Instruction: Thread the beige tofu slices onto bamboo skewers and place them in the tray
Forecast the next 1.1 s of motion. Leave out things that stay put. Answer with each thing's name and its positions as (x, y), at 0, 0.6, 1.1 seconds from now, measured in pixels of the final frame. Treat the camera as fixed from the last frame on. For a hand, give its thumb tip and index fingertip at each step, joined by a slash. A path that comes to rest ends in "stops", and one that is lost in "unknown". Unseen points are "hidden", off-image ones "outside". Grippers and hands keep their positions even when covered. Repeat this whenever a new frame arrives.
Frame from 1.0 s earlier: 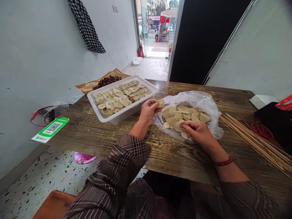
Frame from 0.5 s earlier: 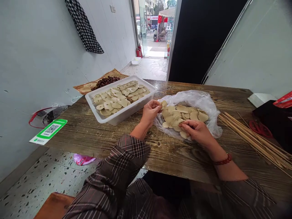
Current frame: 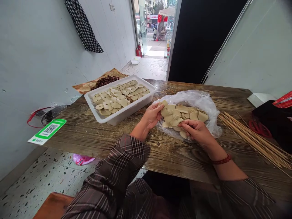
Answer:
beige tofu slice: (164, 104) (160, 105) (157, 106)
left hand: (165, 104)/(166, 104) (164, 105)/(163, 106) (159, 102)/(159, 104)

